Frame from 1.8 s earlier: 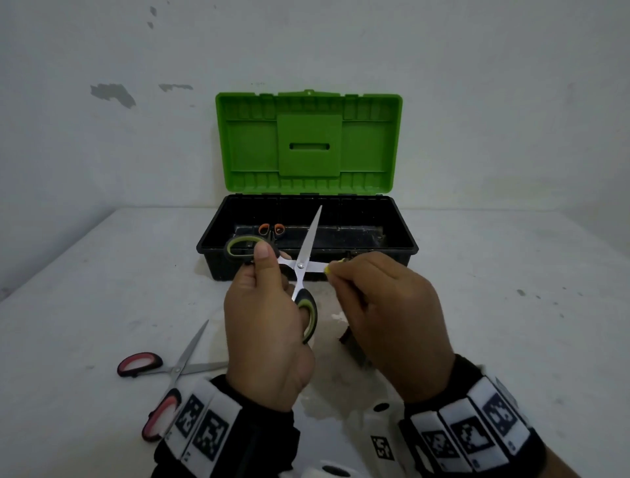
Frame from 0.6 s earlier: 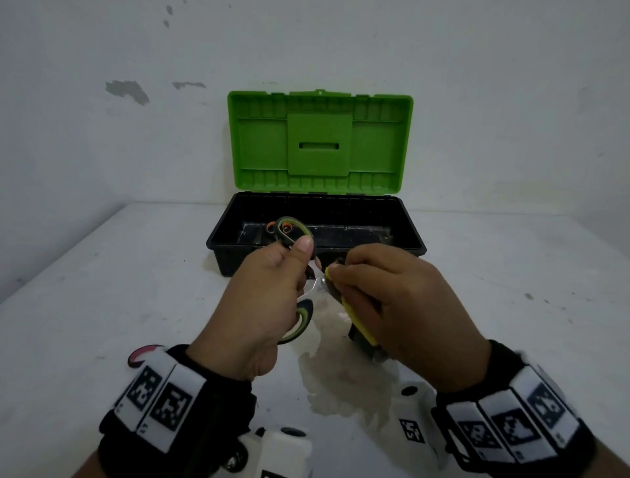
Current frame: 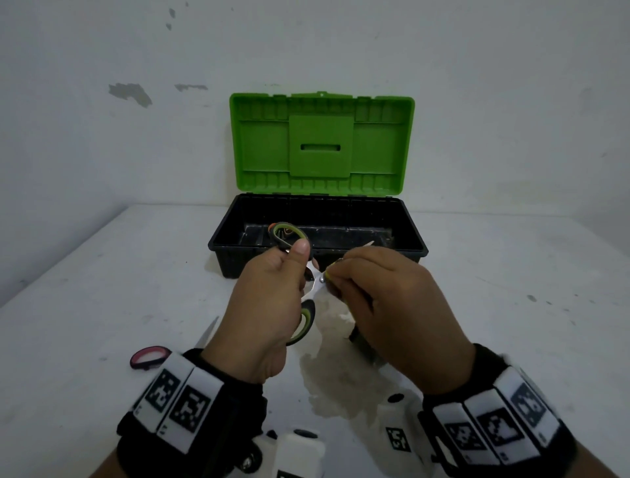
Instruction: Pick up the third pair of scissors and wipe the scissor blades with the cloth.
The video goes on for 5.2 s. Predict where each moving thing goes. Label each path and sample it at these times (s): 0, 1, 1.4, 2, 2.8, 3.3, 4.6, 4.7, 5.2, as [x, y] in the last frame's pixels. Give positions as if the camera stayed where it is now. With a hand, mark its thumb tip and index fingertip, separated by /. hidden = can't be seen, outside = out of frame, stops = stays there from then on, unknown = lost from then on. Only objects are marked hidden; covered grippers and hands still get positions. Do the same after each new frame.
green and black handled scissors: [318, 279] [323, 281] [323, 284] [313, 283] [316, 279] [321, 277] [324, 286] [323, 287] [356, 246]
yellow and grey cloth: [361, 340] [369, 327] [379, 319] [367, 339] [378, 323] [373, 315] [383, 322] [392, 321] [405, 330]
left hand: [302, 238]/[303, 281] [305, 239]/[319, 276] [306, 239]/[310, 276] [298, 243]/[309, 267] [301, 235]/[306, 265] [306, 233]/[306, 281] [308, 242]/[307, 276] [307, 244]/[307, 282] [348, 249]/[326, 268]
right hand: [341, 279]/[333, 278] [359, 264]/[351, 263] [371, 256]/[364, 255] [346, 277]/[339, 276] [367, 259]/[366, 264] [352, 257]/[345, 254] [365, 259]/[358, 260] [373, 257]/[366, 258] [372, 245]/[359, 286]

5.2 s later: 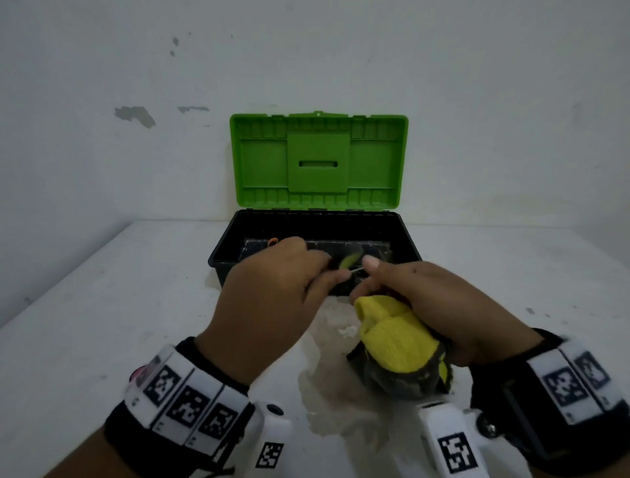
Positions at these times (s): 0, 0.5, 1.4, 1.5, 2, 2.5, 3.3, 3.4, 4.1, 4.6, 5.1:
green and black handled scissors: [349, 264] [348, 294] [296, 263] [295, 263] [309, 268] [308, 271] [305, 274] [306, 274] [310, 273] [299, 273] [285, 269]
yellow and grey cloth: [398, 347] [398, 362] [342, 362] [341, 363] [357, 324] [343, 329] [355, 317] [349, 321] [368, 335] [371, 337] [371, 325]
left hand: [341, 267]/[321, 285] [345, 316]/[333, 279] [251, 247]/[283, 254] [250, 243]/[282, 260] [272, 244]/[299, 261] [270, 245]/[297, 269] [268, 248]/[296, 270] [271, 246]/[300, 263] [276, 245]/[301, 265] [256, 248]/[280, 283] [248, 241]/[271, 269]
right hand: [364, 263]/[353, 303] [357, 302]/[357, 323] [316, 300]/[307, 297] [315, 299]/[305, 298] [328, 269]/[321, 257] [325, 270]/[323, 279] [339, 258]/[334, 254] [325, 269]/[321, 266] [355, 278]/[355, 282] [359, 277]/[361, 282] [355, 260]/[357, 252]

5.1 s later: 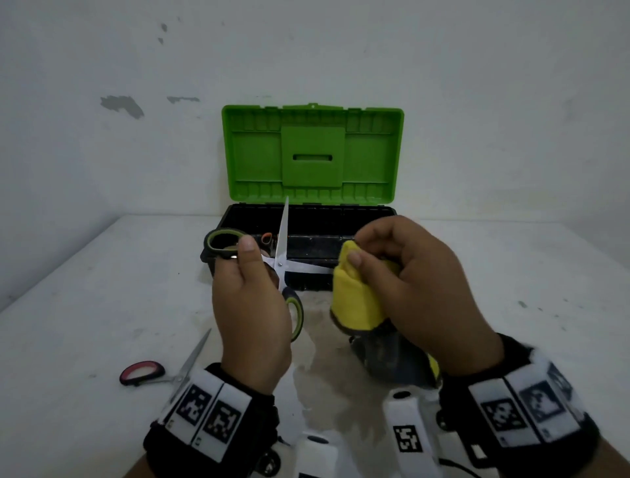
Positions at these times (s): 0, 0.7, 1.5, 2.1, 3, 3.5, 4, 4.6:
green and black handled scissors: [281, 264] [295, 267] [282, 260] [289, 267] [299, 267] [286, 272] [292, 275] [293, 274]
yellow and grey cloth: [369, 320] [336, 310] [327, 311] [350, 336] [370, 354] [396, 377] [359, 367] [345, 359]
left hand: [242, 236]/[266, 264] [257, 238]/[280, 273] [245, 230]/[266, 267] [253, 236]/[273, 270] [269, 228]/[286, 270] [255, 234]/[275, 266] [259, 239]/[273, 276] [262, 240]/[276, 278]
right hand: [352, 254]/[355, 246] [323, 252]/[316, 247] [320, 266]/[314, 250] [335, 276]/[328, 271] [335, 280]/[332, 286] [370, 320]/[369, 328] [311, 283]/[312, 286] [311, 286]/[311, 277]

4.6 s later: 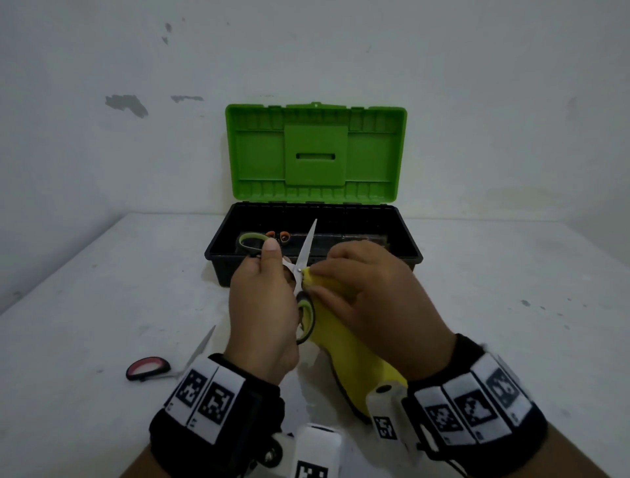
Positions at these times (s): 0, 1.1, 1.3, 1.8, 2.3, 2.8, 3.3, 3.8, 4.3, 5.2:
green and black handled scissors: [297, 271] [311, 294] [310, 300] [314, 297] [312, 303] [318, 303] [302, 299] [308, 311] [305, 313] [290, 315]
yellow and grey cloth: [349, 355] [369, 367] [367, 371] [363, 360] [387, 347] [370, 350] [390, 324] [375, 351] [385, 323] [410, 337]
left hand: [267, 237]/[280, 275] [303, 252]/[291, 297] [305, 255]/[296, 301] [299, 253]/[288, 293] [302, 259]/[291, 298] [308, 259]/[311, 300] [290, 255]/[283, 290] [298, 263]/[287, 302] [293, 267]/[280, 310] [276, 270]/[260, 306]
right hand: [315, 283]/[315, 274] [336, 291]/[327, 285] [328, 300]/[322, 296] [348, 278]/[341, 274] [367, 267]/[359, 262] [347, 269]/[348, 271] [388, 250]/[385, 245] [350, 282]/[342, 269] [394, 253]/[384, 239] [407, 268]/[397, 266]

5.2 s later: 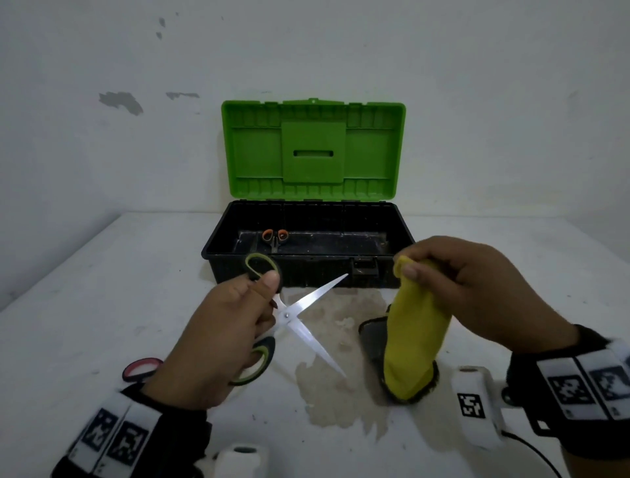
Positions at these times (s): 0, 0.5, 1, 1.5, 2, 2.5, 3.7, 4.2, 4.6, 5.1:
green and black handled scissors: [286, 315] [307, 318] [312, 319] [316, 316] [308, 302] [309, 299] [316, 283] [303, 285] [309, 322] [318, 340]
yellow and grey cloth: [408, 337] [378, 358] [396, 347] [381, 362] [386, 343] [342, 361] [364, 358] [380, 368] [415, 322] [381, 376]
left hand: [273, 270]/[256, 307] [294, 275]/[287, 317] [300, 273]/[288, 315] [303, 271]/[293, 312] [291, 262]/[290, 305] [291, 261]/[293, 299] [292, 242]/[285, 286] [281, 246]/[289, 298] [311, 270]/[288, 307] [332, 288]/[302, 319]
right hand: [405, 267]/[396, 265] [351, 292]/[339, 289] [375, 284]/[369, 281] [352, 294]/[346, 290] [384, 274]/[381, 273] [325, 313]/[318, 305] [340, 293]/[350, 321] [366, 316]/[375, 342] [420, 244]/[402, 256] [340, 323]/[384, 344]

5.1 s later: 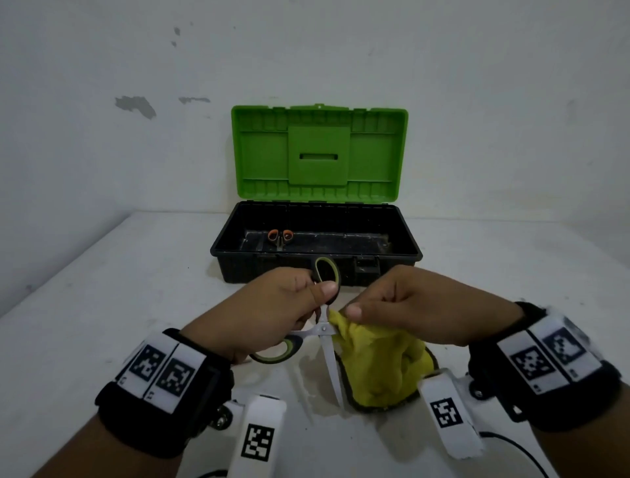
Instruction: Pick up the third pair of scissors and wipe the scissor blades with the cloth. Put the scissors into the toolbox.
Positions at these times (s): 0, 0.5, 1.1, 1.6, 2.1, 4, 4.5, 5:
green and black handled scissors: [323, 329] [323, 332] [320, 315] [307, 305] [286, 252] hidden hidden hidden
yellow and grey cloth: [382, 363] [387, 374] [393, 359] [405, 346] [414, 368] [428, 361] stops
left hand: [337, 281]/[308, 309] [335, 289]/[319, 315] [321, 273]/[310, 301] [305, 262]/[297, 292] [263, 233]/[264, 247] unknown
right hand: [344, 313]/[384, 334] [334, 331]/[343, 345] [359, 309]/[360, 322] [386, 294]/[382, 303] [388, 329]/[395, 336] unknown

